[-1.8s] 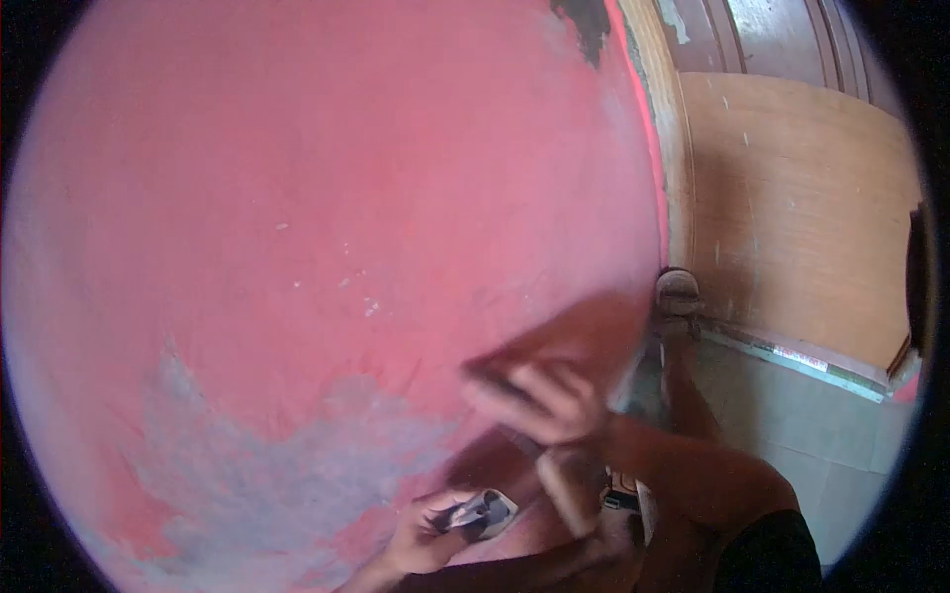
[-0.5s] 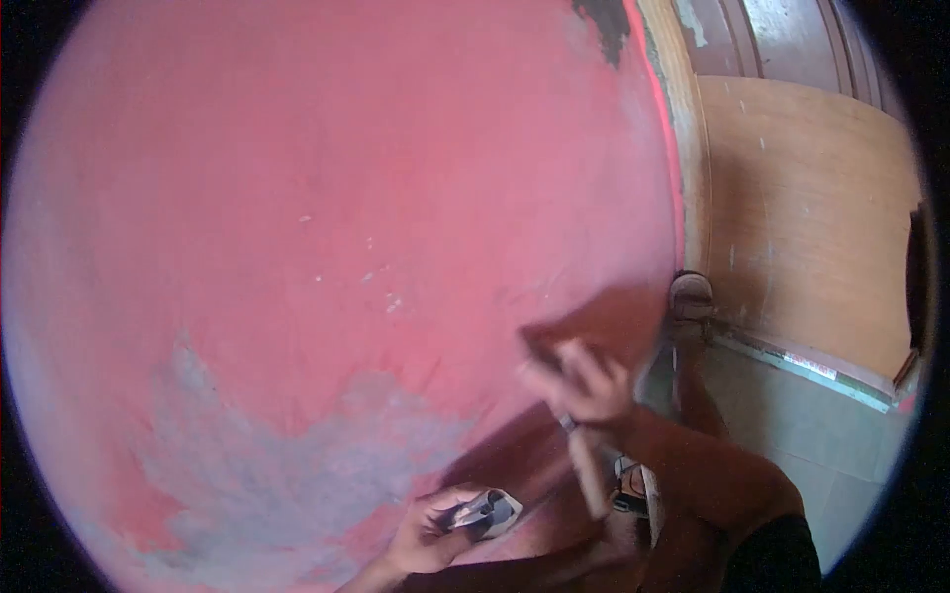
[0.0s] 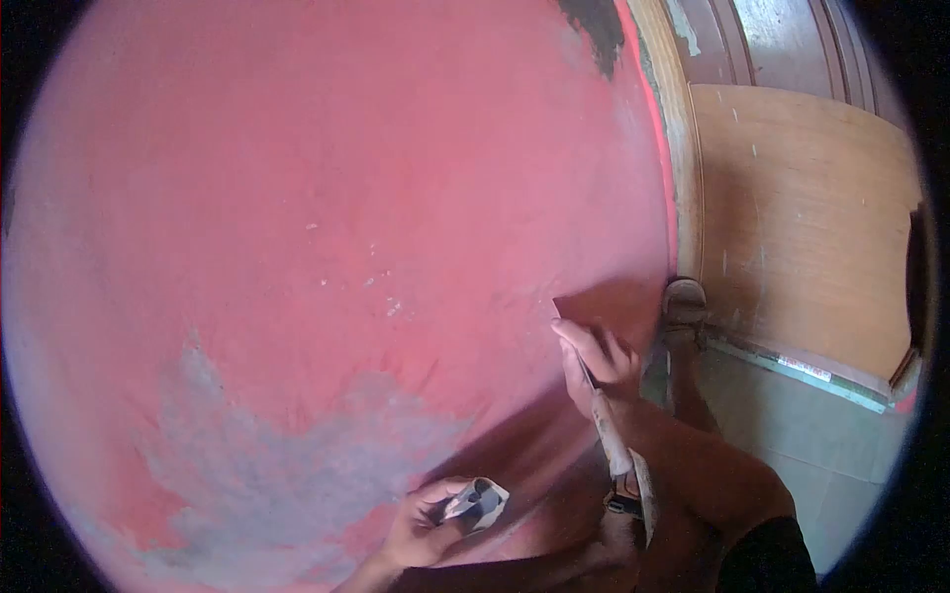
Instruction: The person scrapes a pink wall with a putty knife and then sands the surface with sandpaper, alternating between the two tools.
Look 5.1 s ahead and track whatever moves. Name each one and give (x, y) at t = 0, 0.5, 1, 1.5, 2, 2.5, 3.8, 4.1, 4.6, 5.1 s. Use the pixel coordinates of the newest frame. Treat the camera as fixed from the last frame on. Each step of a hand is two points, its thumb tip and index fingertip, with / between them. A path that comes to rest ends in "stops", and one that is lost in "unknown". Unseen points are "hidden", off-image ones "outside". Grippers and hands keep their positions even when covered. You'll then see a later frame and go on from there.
putty knife with wooden handle: (594, 388) (573, 434) (538, 473) (564, 436) (600, 382) (583, 406) (557, 440) (572, 424) (570, 429) (591, 413)
folded sandpaper: (475, 506) (481, 503) (488, 506) (490, 508) (487, 499) (485, 496) (497, 494) (495, 491) (497, 495) (501, 497)
left hand: (470, 524)/(480, 490) (478, 521)/(488, 487) (483, 523)/(495, 489) (482, 524)/(494, 492) (478, 518)/(489, 483) (482, 516)/(493, 482) (492, 513)/(504, 478) stops
right hand: (571, 348)/(556, 323) (550, 381)/(523, 370) (526, 428)/(487, 426) (545, 389)/(517, 385) (576, 353)/(570, 325) (558, 368)/(548, 334) (546, 394)/(515, 368) (558, 386)/(530, 350) (558, 380)/(525, 360) (564, 365)/(540, 344)

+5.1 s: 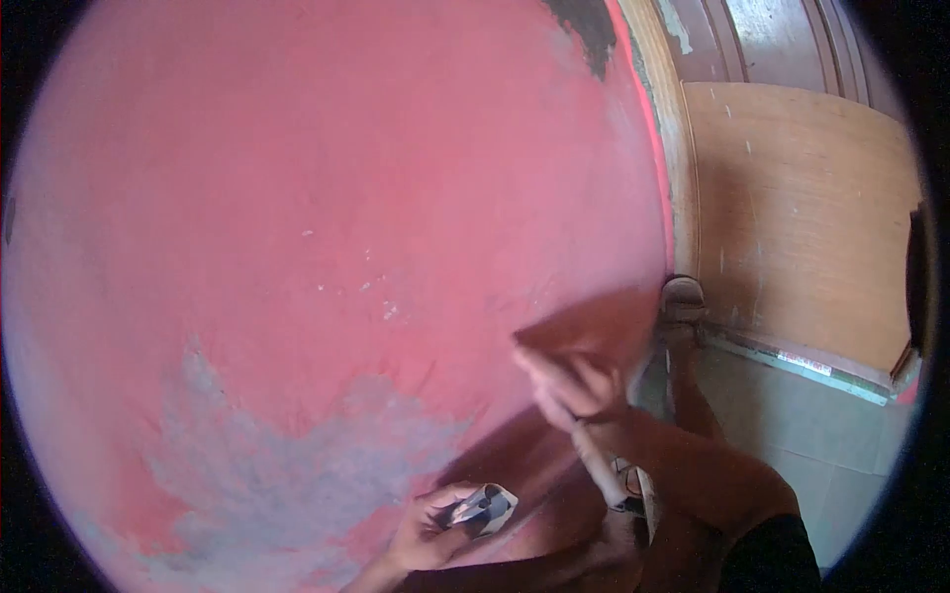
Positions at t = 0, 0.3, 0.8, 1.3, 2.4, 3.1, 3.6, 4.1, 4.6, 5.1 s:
putty knife with wooden handle: (574, 424) (549, 447) (567, 424) (581, 412) (574, 436) (572, 433) (575, 435) (585, 419) (584, 417) (572, 440)
left hand: (474, 526)/(484, 492) (475, 526)/(487, 491) (476, 529)/(488, 495) (476, 529)/(487, 497) (484, 532)/(496, 499) (487, 526)/(500, 494) (489, 527)/(502, 496) (488, 526)/(499, 494) (490, 527)/(504, 495) (494, 528)/(509, 495)
right hand: (547, 375)/(521, 353) (529, 394)/(500, 374) (550, 377)/(532, 354) (555, 375)/(535, 347) (551, 386)/(530, 364) (551, 386)/(530, 362) (544, 382)/(526, 367) (559, 369)/(543, 353) (554, 371)/(540, 350) (546, 393)/(525, 375)

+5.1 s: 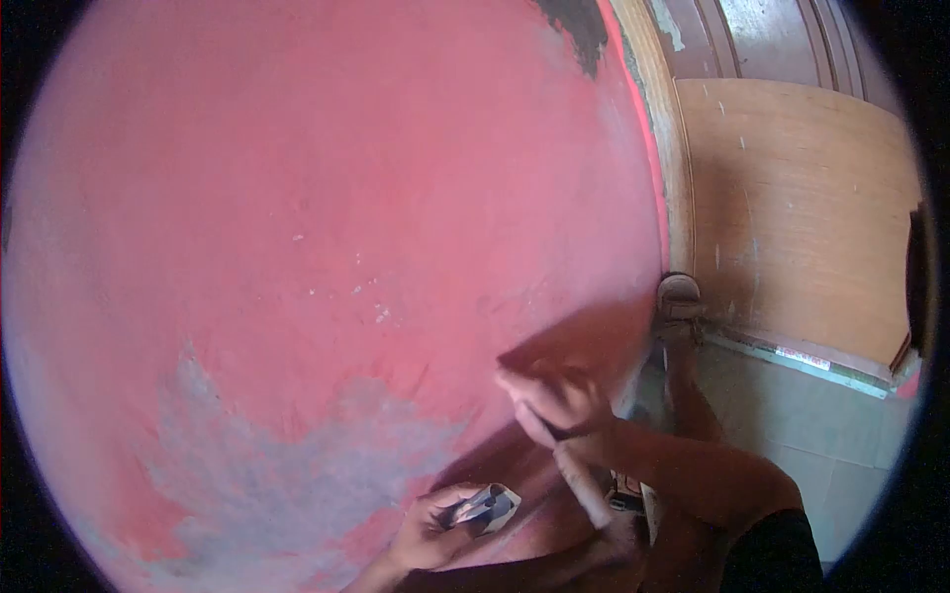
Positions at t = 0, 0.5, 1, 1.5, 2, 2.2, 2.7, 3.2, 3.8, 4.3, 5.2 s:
putty knife with wooden handle: (555, 437) (542, 498) (582, 370) (595, 355) (547, 450) (579, 408) (567, 412) (549, 446) (567, 420) (567, 417) (543, 454)
folded sandpaper: (487, 508) (462, 515) (486, 509) stops
right hand: (529, 390)/(507, 372) (459, 481)/(432, 448) (512, 384)/(512, 341) (529, 366)/(529, 324) (517, 403)/(498, 375) (544, 368)/(534, 341) (535, 374)/(522, 345) (515, 399)/(500, 376) (535, 376)/(520, 354) (537, 377)/(523, 356) (509, 411)/(488, 393)

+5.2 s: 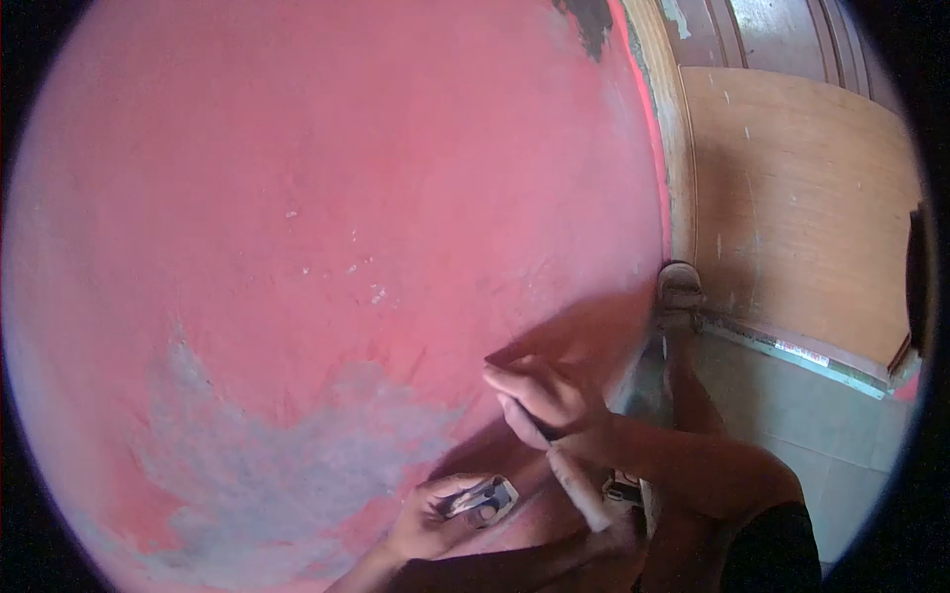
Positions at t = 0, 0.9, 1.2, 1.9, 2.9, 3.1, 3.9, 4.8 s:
putty knife with wooden handle: (546, 439) (550, 437) (558, 426) (583, 393) (556, 428) (570, 412) (581, 402) (567, 413)
right hand: (512, 395)/(491, 376) (524, 381)/(499, 371) (528, 381)/(506, 361) (559, 349)/(539, 337) (524, 381)/(505, 372) (542, 363)/(526, 353) (555, 356)/(539, 344) (541, 369)/(523, 355)

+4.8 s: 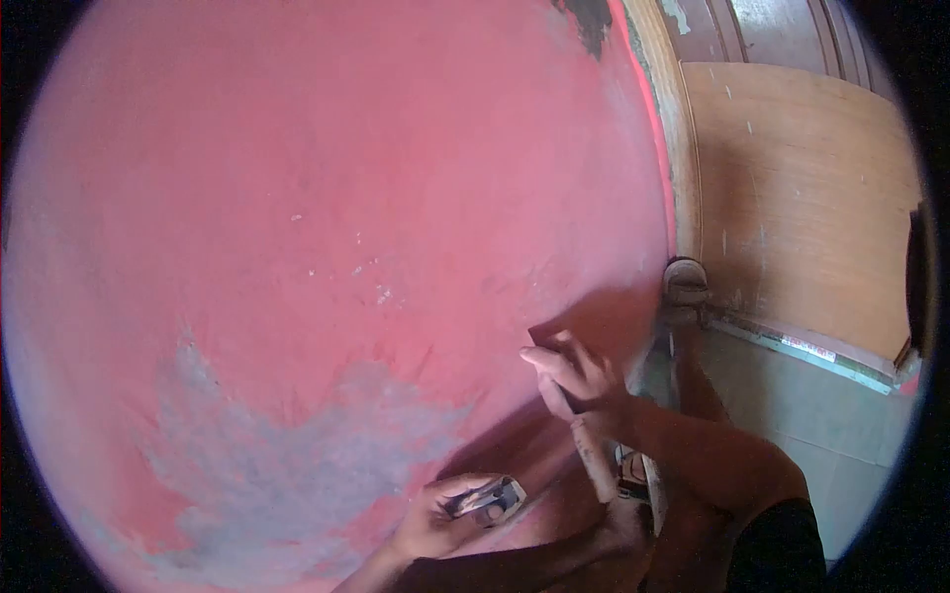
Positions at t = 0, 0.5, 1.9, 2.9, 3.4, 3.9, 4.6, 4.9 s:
putty knife with wooden handle: (573, 409) (564, 426) (563, 437) (569, 421) (563, 428) (567, 429) (565, 438) (576, 422)
right hand: (547, 365)/(529, 352) (540, 378)/(515, 366) (536, 390)/(509, 374) (541, 372)/(523, 354) (536, 379)/(514, 364) (546, 381)/(520, 363) (532, 394)/(511, 371) (548, 377)/(525, 353)

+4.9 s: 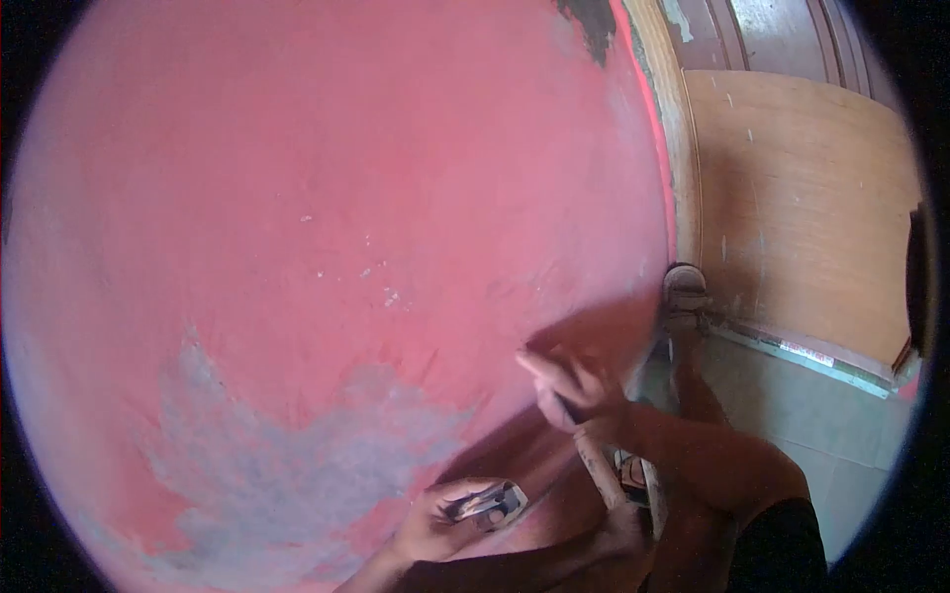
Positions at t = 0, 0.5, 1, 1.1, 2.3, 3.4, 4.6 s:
putty knife with wooden handle: (574, 424) (560, 450) (558, 450) (572, 429) (543, 447) (522, 462) (549, 428)
right hand: (547, 380)/(525, 356) (515, 398)/(524, 406) (513, 416)/(501, 396) (531, 396)/(517, 378) (523, 420)/(502, 397) (511, 440)/(476, 418) (531, 420)/(507, 381)

